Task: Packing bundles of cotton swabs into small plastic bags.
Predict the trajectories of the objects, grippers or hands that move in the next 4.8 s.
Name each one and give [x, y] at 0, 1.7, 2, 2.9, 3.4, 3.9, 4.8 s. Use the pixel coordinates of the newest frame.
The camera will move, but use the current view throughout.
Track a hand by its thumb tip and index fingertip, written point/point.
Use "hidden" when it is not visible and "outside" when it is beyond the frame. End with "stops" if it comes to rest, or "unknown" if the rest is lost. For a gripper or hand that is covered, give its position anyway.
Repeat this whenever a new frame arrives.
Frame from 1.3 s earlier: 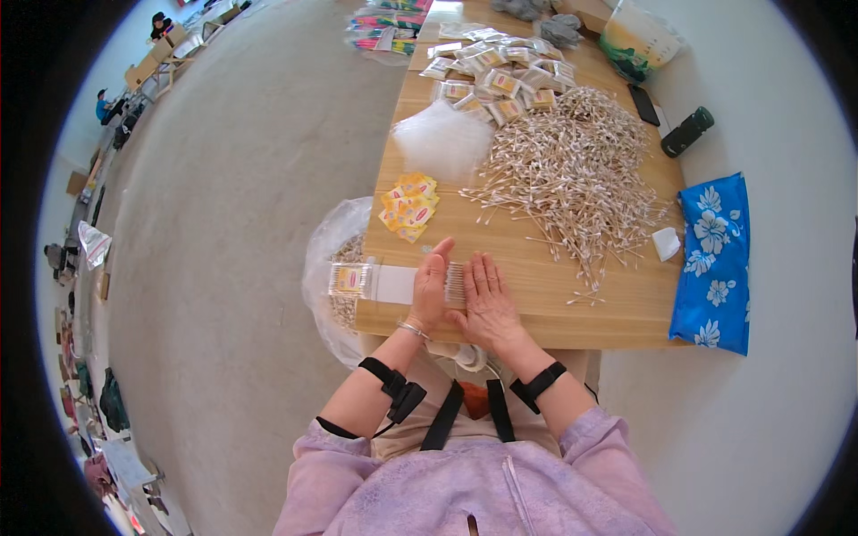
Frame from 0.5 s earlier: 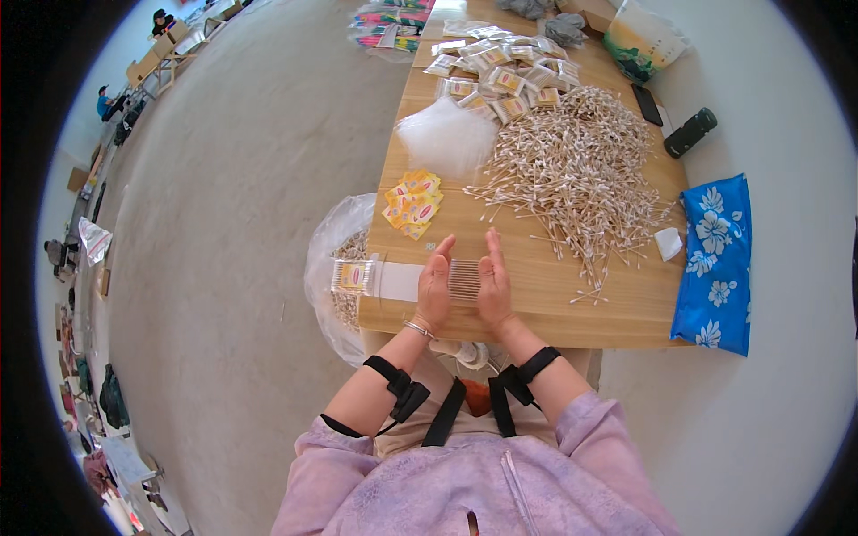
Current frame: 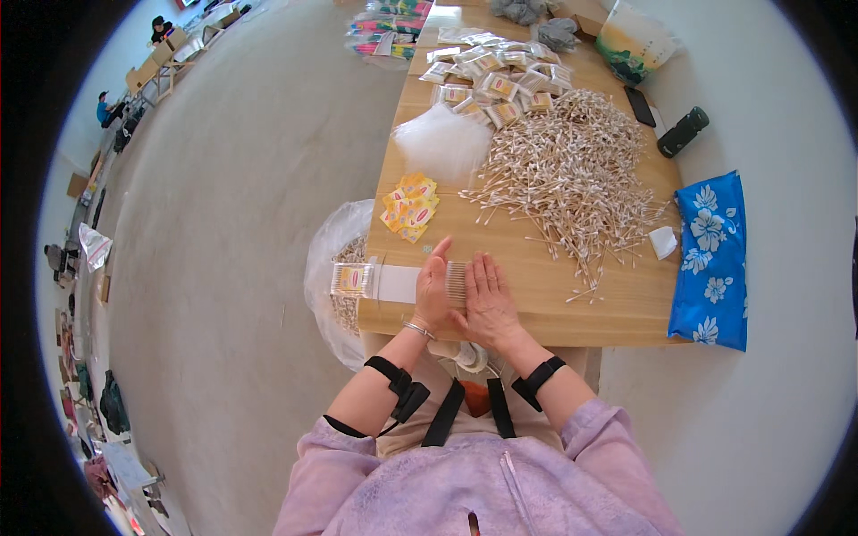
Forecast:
left hand: [436, 255]/[449, 239] [430, 256]/[439, 241] [429, 256]/[440, 241] [429, 253]/[441, 240] [455, 330]/[455, 298] [463, 329]/[456, 292] [468, 316]/[456, 278]
right hand: [451, 311]/[472, 263] [477, 277]/[476, 263] [483, 273]/[488, 250] [449, 314]/[476, 265] unknown

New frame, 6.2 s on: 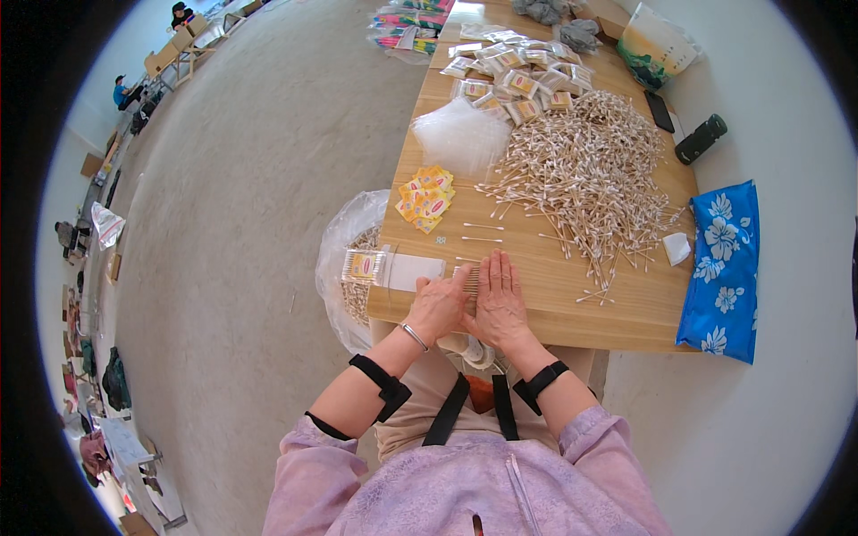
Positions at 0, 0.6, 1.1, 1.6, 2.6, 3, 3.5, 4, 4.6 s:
bundle of cotton swabs: [471, 280] [472, 282] [464, 281] [420, 275] [418, 274] [405, 275] [394, 273] [395, 272] hidden
left hand: [464, 300]/[466, 261] [466, 299]/[464, 271] [447, 262]/[452, 245] [398, 252]/[406, 239] [406, 256]/[412, 241] [363, 257]/[363, 244] [359, 256]/[370, 242] [347, 245]/[365, 238] [352, 248]/[362, 239]
right hand: [463, 308]/[490, 258] [460, 317]/[486, 267] [453, 311]/[478, 268] [410, 299]/[434, 259] unknown

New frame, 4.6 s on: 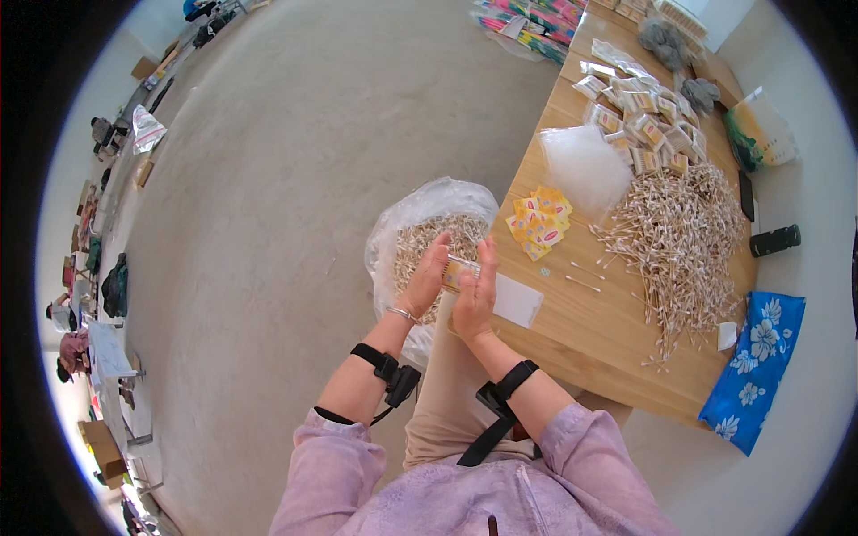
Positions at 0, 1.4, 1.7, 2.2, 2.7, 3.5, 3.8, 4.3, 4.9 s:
swab packet with yellow label: [457, 273] [446, 267] [447, 267] [448, 270] [449, 269] [451, 267] [446, 261] [421, 252] [557, 349]
left hand: [440, 245]/[448, 235] [467, 271]/[465, 264] [453, 280]/[458, 281] [466, 274]/[465, 273] [458, 279]/[458, 281] [456, 255]/[462, 263] [454, 253]/[459, 261] [411, 233]/[416, 241] [571, 354]/[578, 342]
right hand: [468, 271]/[481, 242] [459, 264]/[462, 245] [463, 264]/[465, 243] [458, 265]/[464, 243] [459, 266]/[465, 244] [455, 275]/[463, 244] [447, 273]/[463, 242] [451, 243]/[474, 221] [576, 322]/[572, 320]

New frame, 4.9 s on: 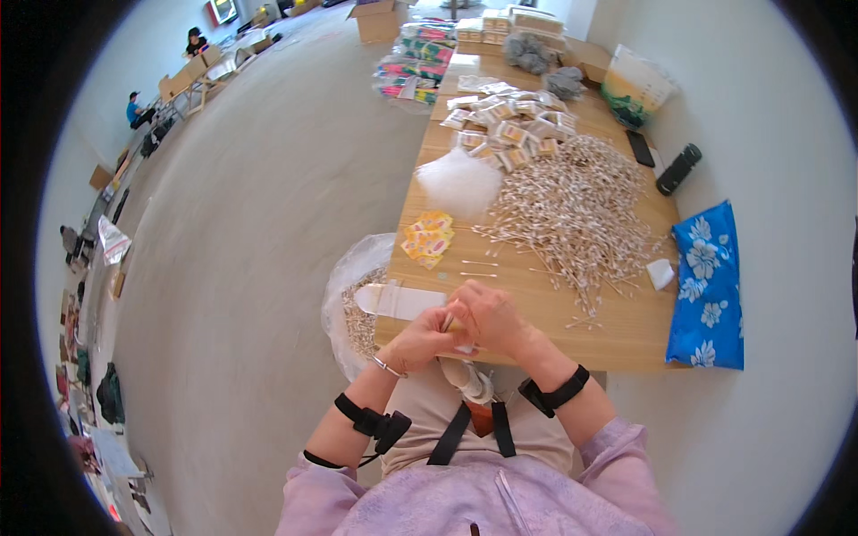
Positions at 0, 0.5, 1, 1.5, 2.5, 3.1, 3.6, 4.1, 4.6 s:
swab packet with yellow label: [453, 326] [495, 339] [480, 338] [484, 344] [488, 335] [485, 325] [484, 331] stops
left hand: [468, 327]/[475, 318] [513, 354]/[519, 348] [497, 354]/[501, 348] [492, 357]/[495, 345] [497, 348]/[499, 339] [484, 326]/[486, 317] [485, 337]/[486, 329] [487, 326]/[487, 328] [484, 336]/[485, 320]
right hand: [458, 297]/[461, 300] [515, 324]/[506, 311] [491, 341]/[496, 339] [502, 354]/[509, 347] [496, 339]/[491, 324] [492, 328]/[492, 319] [493, 332]/[495, 328] [496, 327]/[497, 329] [498, 336]/[496, 320]

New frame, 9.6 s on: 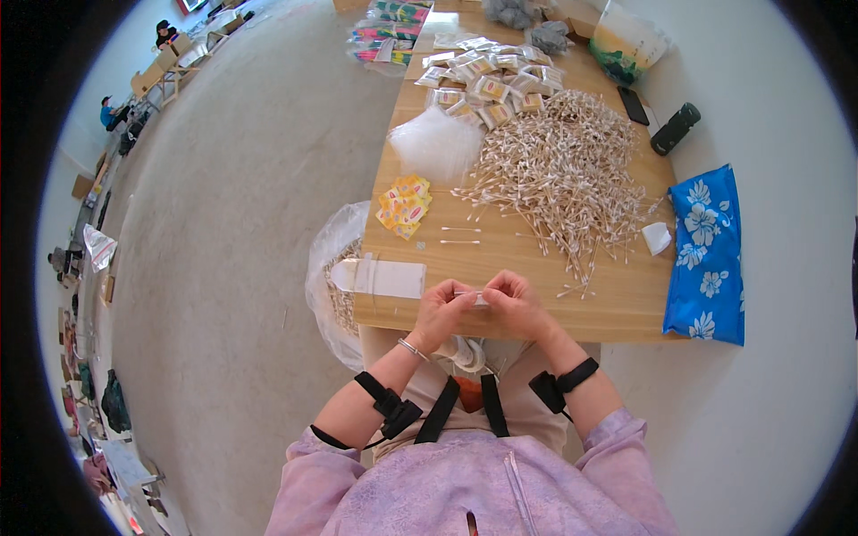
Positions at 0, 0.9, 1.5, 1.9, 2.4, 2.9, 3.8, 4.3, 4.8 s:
swab packet with yellow label: [475, 297] [476, 301] [491, 206] hidden hidden hidden hidden hidden hidden
empty clear plastic bag: hidden hidden hidden [465, 169] [461, 183] [393, 236] [360, 259] [356, 257] [338, 258]
left hand: [474, 295]/[473, 296] [457, 308]/[473, 294] [421, 282]/[425, 278] [421, 292]/[425, 287] [421, 289]/[425, 286] [405, 271]/[396, 254] [365, 274]/[367, 273] [354, 271]/[342, 277] [350, 281]/[337, 284]
right hand: [484, 292]/[486, 294] [489, 304]/[483, 294] [512, 195]/[512, 208] [463, 180]/[476, 172] [471, 179]/[475, 170] [410, 256]/[418, 242] [380, 281]/[381, 257] [376, 272]/[379, 259] [360, 265]/[361, 262]

